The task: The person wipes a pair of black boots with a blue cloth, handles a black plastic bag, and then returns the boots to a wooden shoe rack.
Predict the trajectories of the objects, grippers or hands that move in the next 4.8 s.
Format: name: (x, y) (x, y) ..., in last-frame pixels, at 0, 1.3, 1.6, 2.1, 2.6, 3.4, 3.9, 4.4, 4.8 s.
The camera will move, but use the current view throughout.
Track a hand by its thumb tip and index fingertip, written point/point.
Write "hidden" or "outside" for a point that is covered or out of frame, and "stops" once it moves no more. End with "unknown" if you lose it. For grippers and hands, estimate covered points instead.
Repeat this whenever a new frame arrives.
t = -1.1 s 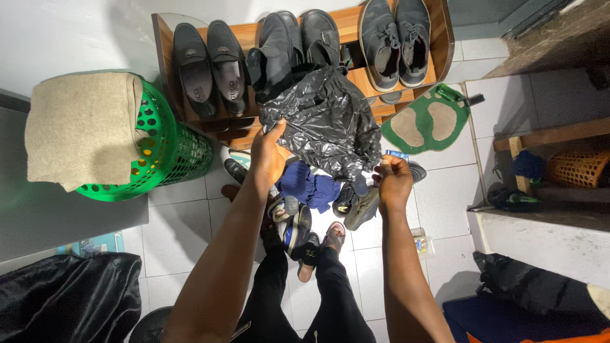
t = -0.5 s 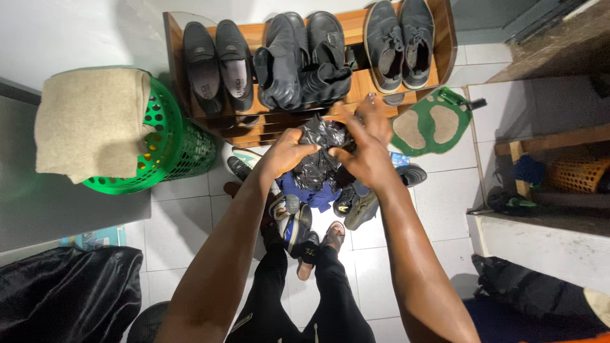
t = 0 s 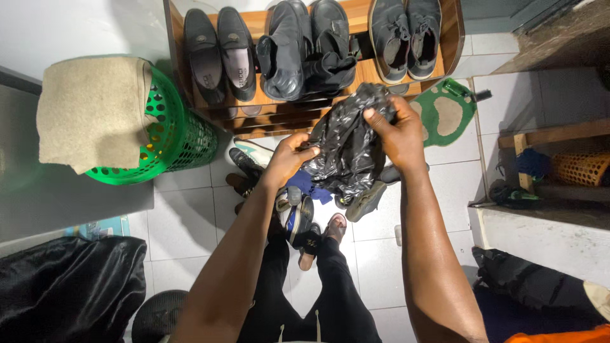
black plastic bag: (349, 141) (332, 124) (341, 142) (333, 134) (345, 141) (339, 144) (325, 145) (329, 148) (360, 179)
left hand: (318, 152)/(318, 142) (321, 132)/(317, 144) (325, 132)/(335, 135) (314, 129)/(317, 137) (330, 133)/(328, 132) (334, 153)/(336, 148) (308, 137)/(312, 135) (323, 139)/(322, 135) (322, 157)/(317, 151)
right hand: (365, 113)/(368, 103) (356, 150)/(353, 144) (360, 147)/(349, 149) (364, 146)/(362, 140) (359, 146)/(360, 136) (345, 147)/(343, 137) (346, 145)/(343, 141) (326, 155)/(329, 152) (373, 166)/(364, 170)

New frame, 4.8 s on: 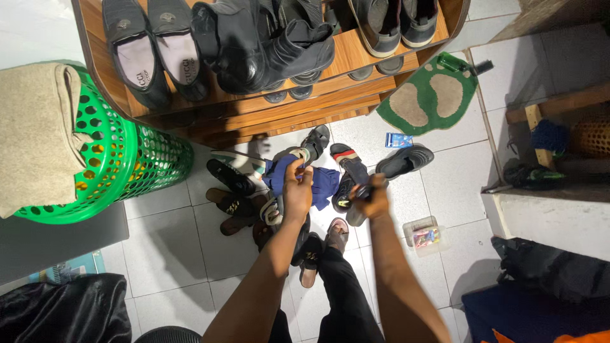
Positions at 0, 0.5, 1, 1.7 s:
black plastic bag: (363, 193) (556, 64) stops
black ankle boot: (234, 50) (234, 50) (244, 24) (233, 130)
black ankle boot: (297, 51) (297, 51) (304, 28) (293, 148)
left hand: (311, 168)/(303, 161) (265, 126)/(253, 111) (243, 27)/(237, 31) (244, 184)/(222, 169)
right hand: (376, 168)/(364, 174) (333, 137)/(331, 127) (335, 43)/outside (323, 184)/(339, 184)

